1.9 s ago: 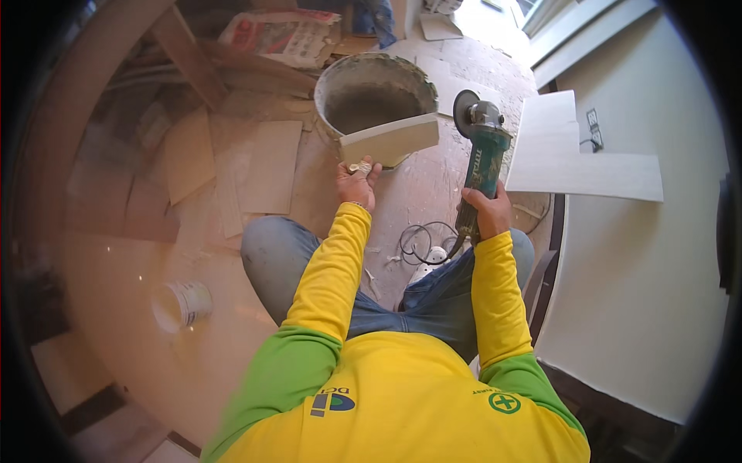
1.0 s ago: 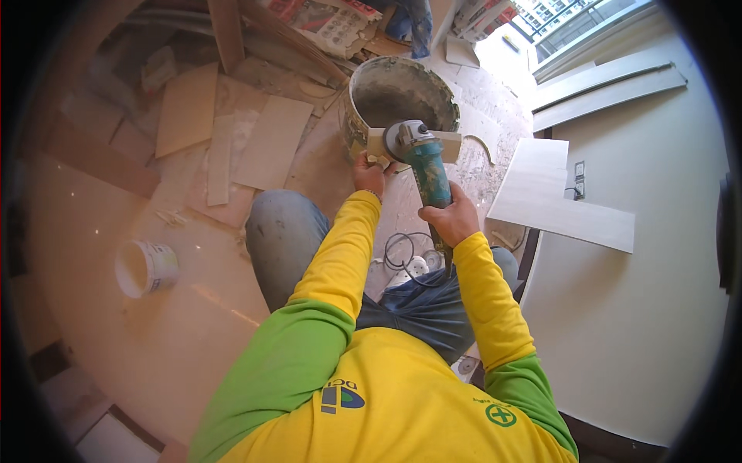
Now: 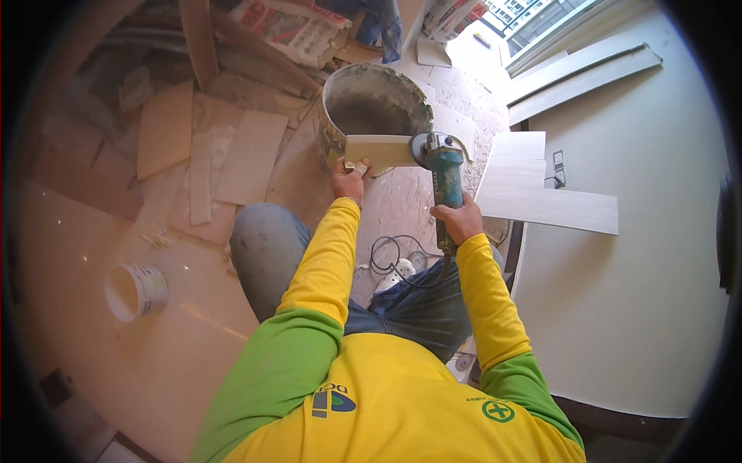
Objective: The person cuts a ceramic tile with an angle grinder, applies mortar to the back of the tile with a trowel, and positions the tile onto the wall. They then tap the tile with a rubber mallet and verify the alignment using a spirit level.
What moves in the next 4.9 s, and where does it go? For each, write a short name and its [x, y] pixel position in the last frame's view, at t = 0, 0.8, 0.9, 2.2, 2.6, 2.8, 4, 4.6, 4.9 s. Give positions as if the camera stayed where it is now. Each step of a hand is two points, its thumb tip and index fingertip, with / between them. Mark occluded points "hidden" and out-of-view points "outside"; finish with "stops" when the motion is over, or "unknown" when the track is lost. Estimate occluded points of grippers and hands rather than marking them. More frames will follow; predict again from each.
beige rectangular tile strip: [387, 150] [387, 151] [388, 151] [369, 144] [356, 149] [355, 148] [327, 127] [338, 120] [337, 120]
teal corded angle grinder: [445, 181] [477, 186] [479, 187] [492, 195] [492, 194] [491, 195] [490, 195] [470, 172] [401, 157]
left hand: [366, 158]/[357, 151] [362, 158]/[353, 152] [362, 158]/[353, 152] [331, 142]/[320, 138] [326, 157]/[317, 146] [331, 159]/[305, 147] [297, 135]/[290, 134] [307, 126]/[307, 109] [308, 127]/[309, 109]
right hand: [436, 205]/[448, 195] [465, 195]/[468, 195] [470, 193]/[470, 195] [495, 192]/[480, 191] [495, 192]/[480, 191] [495, 192]/[481, 190] [493, 190]/[479, 189] [458, 191]/[459, 185] [393, 186]/[400, 169]

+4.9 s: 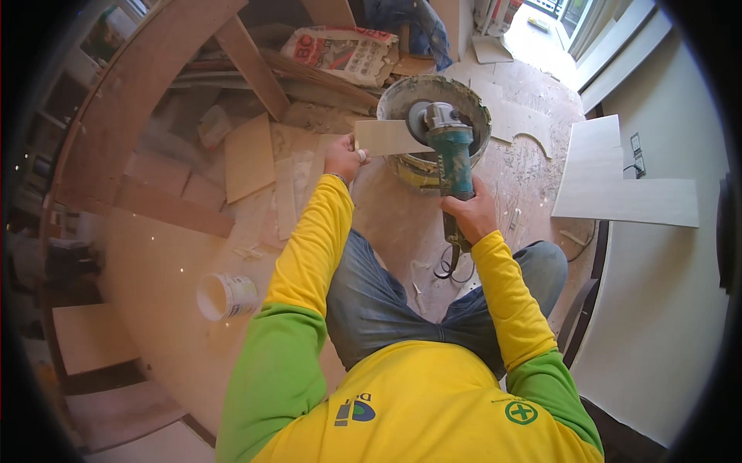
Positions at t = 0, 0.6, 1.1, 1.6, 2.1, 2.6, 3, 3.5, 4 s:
teal corded angle grinder: [452, 166] [408, 159] [421, 160] [432, 157] [442, 159] [399, 159] [474, 156] [464, 159] [396, 157]
right hand: [446, 195]/[455, 177] [409, 189]/[421, 162] [417, 188]/[430, 166] [431, 185]/[446, 164] [438, 184]/[450, 169] [404, 190]/[418, 164] [467, 176]/[478, 168] [458, 183]/[468, 172] [401, 187]/[414, 160]

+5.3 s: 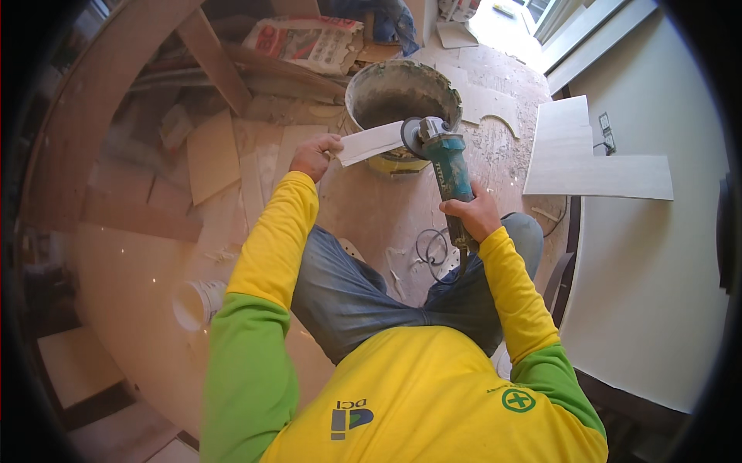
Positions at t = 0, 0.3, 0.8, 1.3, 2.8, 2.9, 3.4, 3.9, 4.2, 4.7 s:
beige rectangular tile strip: [374, 141] [370, 145] [376, 141] [376, 141] [362, 137] [362, 135] stops
teal corded angle grinder: [450, 174] [453, 174] [422, 193] [408, 199] [444, 157] [452, 155] [423, 174] [464, 146] [442, 159] [390, 186]
left hand: [327, 150]/[341, 142] [329, 153]/[335, 143] [347, 140]/[346, 144] [345, 141]/[343, 146] [331, 136]/[327, 144] stops
right hand: [447, 201]/[453, 189] [450, 205]/[456, 192] [421, 223]/[431, 203] [409, 232]/[418, 207] [445, 186]/[455, 166] [450, 182]/[459, 164] [429, 206]/[438, 177] [460, 168]/[468, 157] [443, 188]/[450, 170] [403, 219]/[407, 183]

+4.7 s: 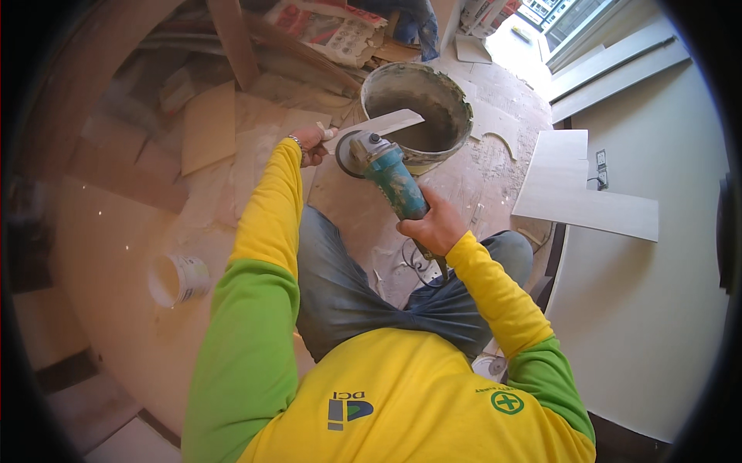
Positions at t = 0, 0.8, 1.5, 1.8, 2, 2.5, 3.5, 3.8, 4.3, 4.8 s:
teal corded angle grinder: [397, 188] [494, 158] [486, 157] [467, 159] [457, 167] [422, 179] [402, 189] [403, 184] [431, 168] [402, 179]
left hand: [338, 125]/[329, 133] [324, 122]/[324, 124] [317, 121]/[320, 121] [322, 121]/[331, 119] [325, 120]/[332, 119] [330, 119]/[332, 122] [336, 117]/[331, 127] [335, 117]/[329, 127] stops
right hand: [405, 222]/[413, 187] [489, 169]/[488, 170] [482, 176]/[483, 172] [461, 187]/[465, 177] [453, 196]/[458, 184] [423, 210]/[431, 185] [402, 221]/[411, 195] [404, 216]/[414, 188] [427, 195]/[438, 178] [406, 210]/[414, 180]

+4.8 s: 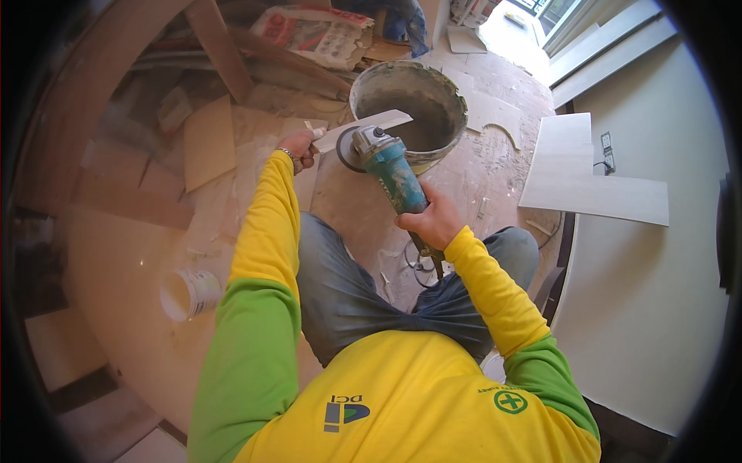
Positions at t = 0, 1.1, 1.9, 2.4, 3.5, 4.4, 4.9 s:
beige rectangular tile strip: [362, 127] [350, 117] [346, 116] [343, 104] [353, 123] [390, 141] [389, 136]
teal corded angle grinder: [397, 182] [506, 138] [506, 137] [505, 138] [499, 137] [498, 146] [499, 144]
left hand: [327, 124]/[316, 135] [303, 123]/[302, 126] [297, 114]/[305, 116] [300, 105]/[306, 107] [346, 146]/[349, 147] [404, 142]/[406, 148] [408, 140]/[409, 144]
right hand: [402, 214]/[410, 182] [501, 153]/[498, 151] [503, 151]/[498, 151] [502, 152]/[497, 151] [495, 152]/[489, 149] stops

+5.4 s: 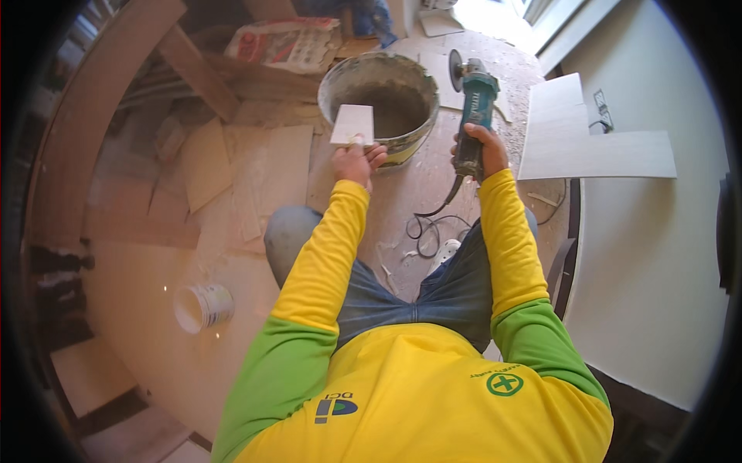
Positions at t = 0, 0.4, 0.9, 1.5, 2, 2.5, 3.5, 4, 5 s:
beige rectangular tile strip: [354, 125] [366, 106] [440, 102] [450, 102] [445, 107] [454, 94] [293, 85] [300, 81] [349, 81]
teal corded angle grinder: [475, 112] [486, 110] [490, 115] [489, 106] [497, 102] [506, 104] [456, 178] [460, 188] [464, 179]
left hand: [358, 132]/[363, 133] [361, 132]/[372, 129] [432, 152]/[440, 142] [444, 145]/[447, 133] [440, 140]/[445, 136] [440, 143]/[445, 131] [293, 140]/[296, 131] [298, 131]/[305, 122] [344, 137]/[346, 130]
right hand: [471, 123]/[468, 124] [484, 115]/[474, 117] [483, 115]/[476, 114] [484, 112]/[476, 112] [483, 115]/[481, 110] [499, 111]/[490, 106] [470, 184]/[449, 178] [474, 200]/[449, 201] [497, 207]/[502, 212]

